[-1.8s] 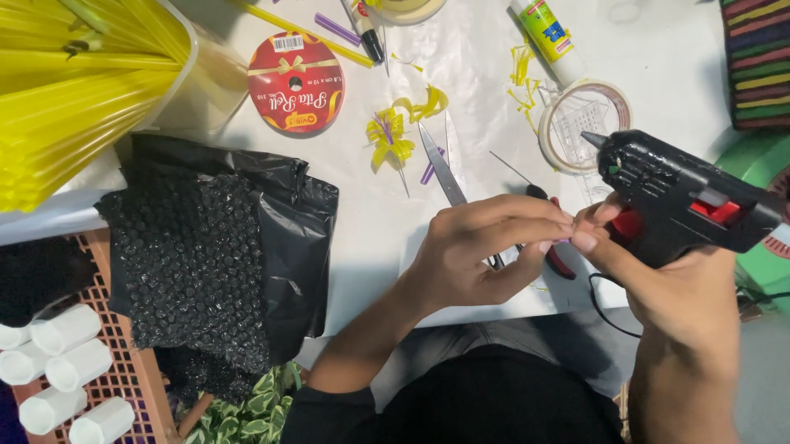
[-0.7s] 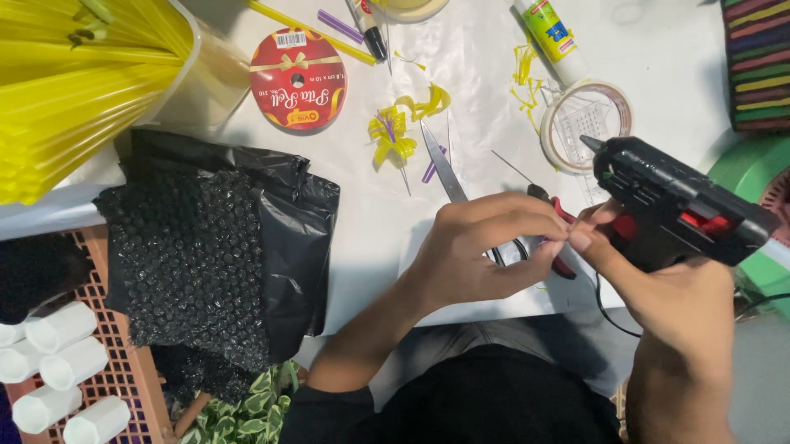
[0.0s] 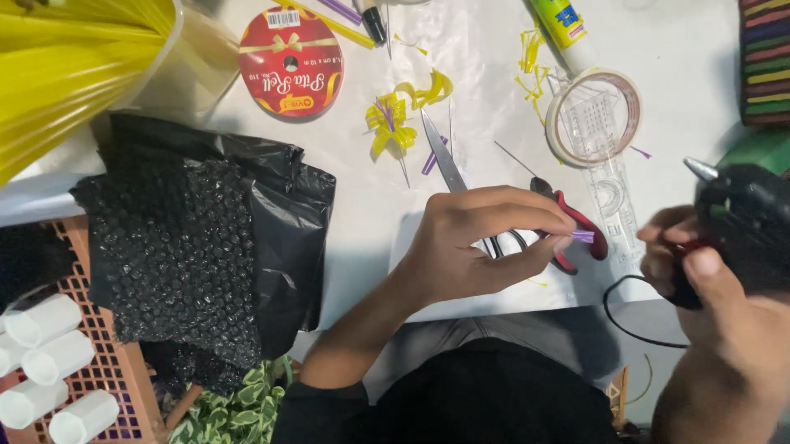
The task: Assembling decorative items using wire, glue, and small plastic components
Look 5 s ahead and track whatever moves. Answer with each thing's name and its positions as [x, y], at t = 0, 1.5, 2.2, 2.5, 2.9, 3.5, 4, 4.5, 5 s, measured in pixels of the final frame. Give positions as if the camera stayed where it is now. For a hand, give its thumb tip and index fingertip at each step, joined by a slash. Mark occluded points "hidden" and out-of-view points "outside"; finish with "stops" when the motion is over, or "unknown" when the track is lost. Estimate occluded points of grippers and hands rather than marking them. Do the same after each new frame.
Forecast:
black hot glue gun: [753, 224] [701, 248] stops
small fringed purple plastic piece: [580, 236] [566, 221] stops
left hand: [564, 242]/[568, 232] [547, 222]/[562, 220] [547, 221]/[560, 223] [548, 223]/[559, 223] [547, 223]/[559, 222] [548, 223]/[560, 222] [549, 222]/[559, 222] [546, 220]/[558, 221] [543, 218]/[557, 219]
right hand: [689, 261]/[673, 242] [628, 255]/[635, 287] [625, 253]/[649, 299] [627, 251]/[643, 292] [628, 251]/[645, 295] [629, 250]/[647, 292] [629, 252]/[643, 290] [629, 251]/[648, 293] [631, 250]/[656, 299]

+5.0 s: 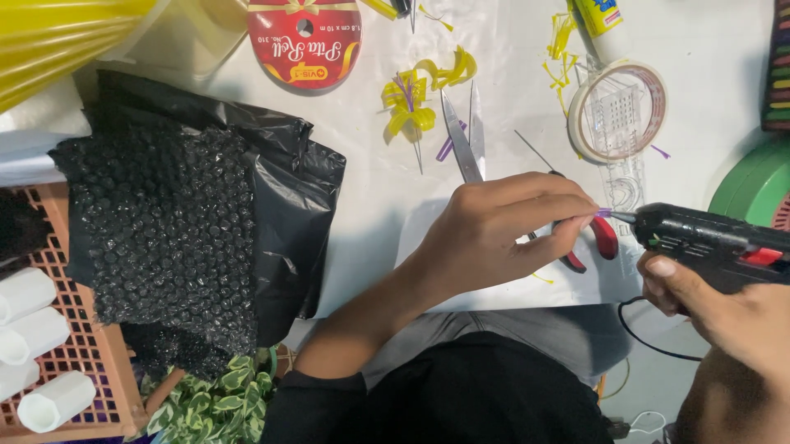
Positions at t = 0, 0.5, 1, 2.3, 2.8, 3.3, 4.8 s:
right hand: [648, 248]/[669, 299] [646, 251]/[682, 309] [648, 252]/[683, 306] [651, 251]/[679, 306] [650, 252]/[671, 306] [663, 262]/[639, 285] [665, 265]/[638, 282]

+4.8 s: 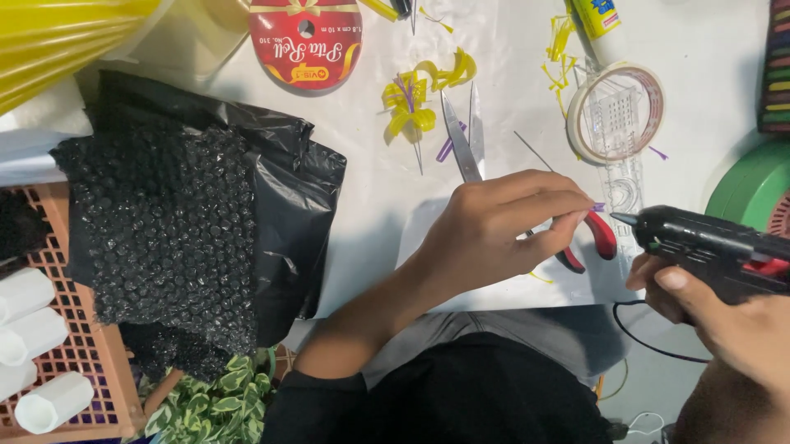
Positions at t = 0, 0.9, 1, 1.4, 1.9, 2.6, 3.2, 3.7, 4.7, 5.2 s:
black hot glue gun: [723, 250] [720, 246] [720, 247] [728, 252] [732, 253] [716, 246] [733, 255] [777, 280] [728, 251] [743, 257]
right hand: [664, 265]/[637, 282] [664, 259]/[636, 279] [663, 259]/[636, 279] [669, 267]/[639, 284] [676, 271]/[640, 286] [661, 261]/[631, 281] [677, 271]/[645, 286] [744, 314]/[707, 311] [671, 268]/[636, 282] [687, 276]/[648, 286]

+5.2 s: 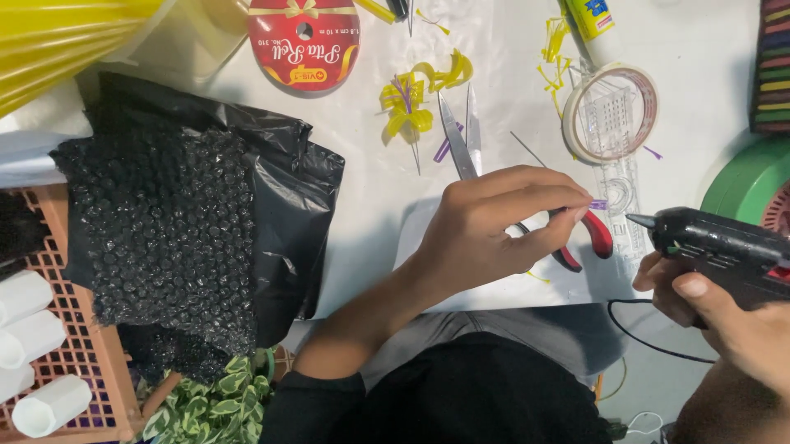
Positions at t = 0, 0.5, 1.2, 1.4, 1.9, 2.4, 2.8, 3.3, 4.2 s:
black hot glue gun: [737, 254] [762, 271] [736, 251] [738, 248] [742, 241] [786, 225] [750, 181] [674, 185] [707, 134]
small fringed purple plastic piece: [595, 203] [575, 191] [587, 218] [590, 222] [570, 192] [548, 159] [557, 172] [565, 172] [547, 144]
short thin metal wire: [530, 150] [530, 150] [530, 150] [530, 150] [530, 150] [530, 150] [530, 150] [530, 150] [538, 135]
left hand: [573, 208]/[585, 204] [557, 191]/[567, 192] [565, 214]/[612, 208] [566, 216]/[612, 214] [577, 219]/[617, 217] [540, 164]/[563, 132] [543, 170]/[547, 170] [556, 178]/[557, 153] [532, 149]/[536, 149]
right hand: [683, 273]/[644, 284] [746, 311]/[688, 288] [683, 270]/[646, 260] [681, 269]/[646, 261] [687, 256]/[645, 262] [752, 240]/[696, 244] [709, 199]/[716, 219] [668, 221]/[699, 180] [548, 160]/[559, 160]

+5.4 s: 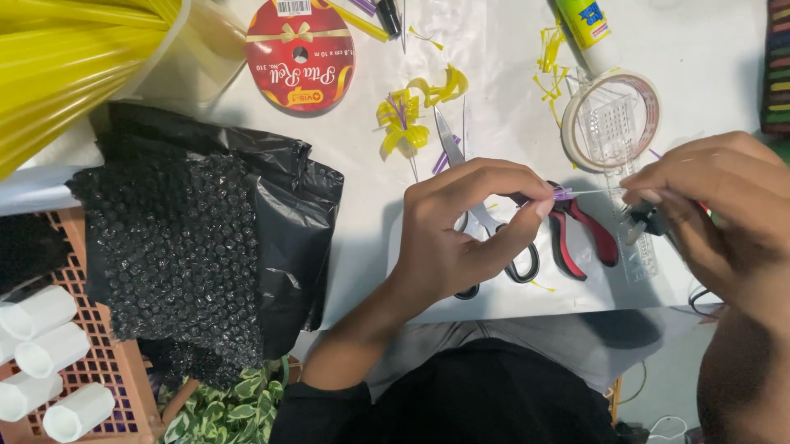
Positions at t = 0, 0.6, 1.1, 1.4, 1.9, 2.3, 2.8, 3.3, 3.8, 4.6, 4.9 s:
left hand: [544, 200]/[546, 196] [545, 202]/[546, 196] [547, 207]/[547, 196] [546, 208]/[546, 197] [545, 203]/[544, 193] [547, 200]/[544, 194] [546, 203]/[546, 194] [543, 195]/[543, 195] [548, 198]/[546, 196] [565, 207]/[559, 202] [556, 205]/[557, 202]
right hand: [658, 188]/[632, 188] [660, 195]/[633, 188] [651, 215]/[627, 199] [641, 202]/[626, 190] [635, 203]/[624, 191] [628, 196]/[620, 185] [619, 196]/[616, 188] [567, 210]/[596, 171] [567, 210]/[581, 190] [577, 205]/[586, 196] [580, 202]/[581, 193]

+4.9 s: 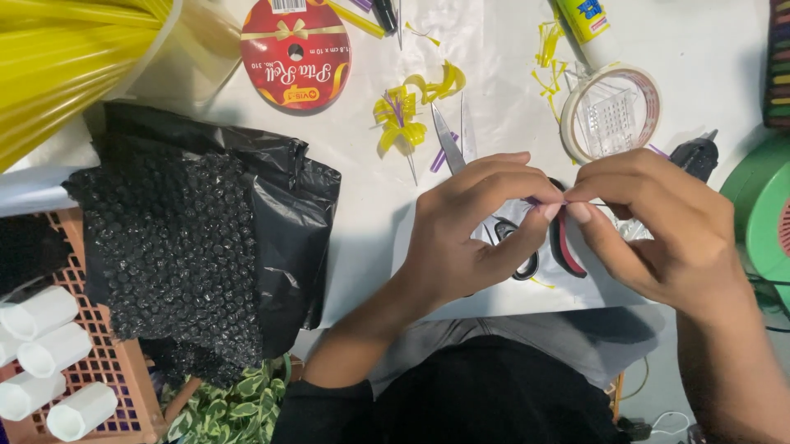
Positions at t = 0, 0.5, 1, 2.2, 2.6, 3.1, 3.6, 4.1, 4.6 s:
small fringed purple plastic piece: [553, 203] [549, 207] [546, 217] hidden [552, 210] [554, 203] [556, 203] [562, 194] [559, 181]
short thin metal wire: [592, 203] [594, 204] hidden hidden [598, 208] [577, 198] hidden hidden hidden
left hand: [551, 204]/[552, 200] [554, 208]/[553, 201] [558, 214]/[560, 206] [563, 210]/[575, 202] [559, 204]/[571, 201] [559, 197]/[556, 195] [562, 195]/[562, 195] [575, 211]/[555, 157] [556, 195]/[557, 191]
right hand: [576, 201]/[577, 191] [574, 204]/[583, 193] [569, 220]/[577, 204] [580, 196]/[586, 194] [571, 206]/[580, 198] [589, 192]/[595, 186] [573, 198]/[595, 191] [587, 197]/[583, 198] [579, 188]/[574, 193]

